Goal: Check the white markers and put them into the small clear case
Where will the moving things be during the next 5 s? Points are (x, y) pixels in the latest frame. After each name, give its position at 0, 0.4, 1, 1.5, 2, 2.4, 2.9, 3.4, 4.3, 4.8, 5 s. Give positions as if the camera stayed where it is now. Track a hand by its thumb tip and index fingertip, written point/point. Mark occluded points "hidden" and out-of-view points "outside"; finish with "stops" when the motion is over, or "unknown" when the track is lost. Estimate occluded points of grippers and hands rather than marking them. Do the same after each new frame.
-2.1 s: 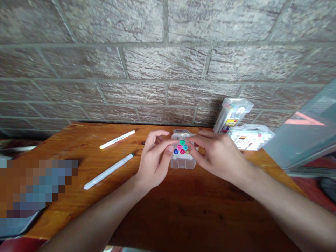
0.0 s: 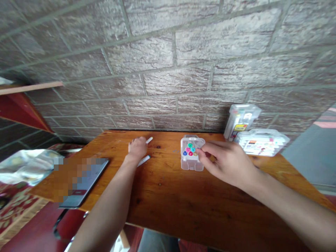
white marker with yellow ends: (141, 144) (177, 140) (211, 158) stops
left hand: (148, 142)/(146, 139) (177, 143)/(181, 135) (198, 162)/(202, 159) (185, 153)/(194, 151) (189, 156)/(196, 152) (196, 162)/(198, 153) (197, 164)/(197, 156) (198, 161)/(199, 157) (195, 158)/(197, 157) stops
right hand: (200, 151)/(206, 160) (216, 145)/(213, 133) (226, 156)/(224, 156) (230, 158)/(222, 153) (229, 159)/(222, 154) (229, 160)/(223, 154) (223, 165)/(222, 157) (221, 164)/(221, 159) (224, 161)/(222, 160) (222, 162)/(222, 159) (222, 163)/(221, 158)

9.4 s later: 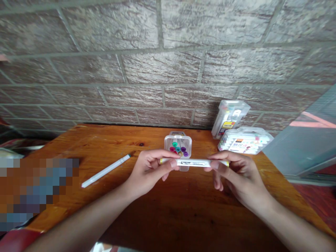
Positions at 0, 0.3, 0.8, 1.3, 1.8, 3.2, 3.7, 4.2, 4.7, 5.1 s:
white marker with yellow ends: (194, 162) (194, 161) (193, 158) (194, 158) (194, 157) (194, 156) (193, 154) (194, 157) (193, 160) (194, 160)
left hand: (178, 162)/(182, 158) (177, 160)/(181, 155) (171, 155)/(176, 151) (168, 153)/(174, 149) (165, 152)/(173, 148) (160, 152)/(172, 146) (164, 150)/(172, 145) (175, 160)/(177, 152) (177, 163)/(177, 158) (175, 163)/(178, 157)
right hand: (211, 163)/(209, 161) (212, 161)/(210, 158) (218, 159)/(212, 154) (223, 160)/(213, 154) (228, 159)/(215, 153) (232, 158)/(216, 150) (224, 156)/(213, 148) (212, 162)/(212, 155) (207, 167)/(210, 161) (207, 167)/(210, 160)

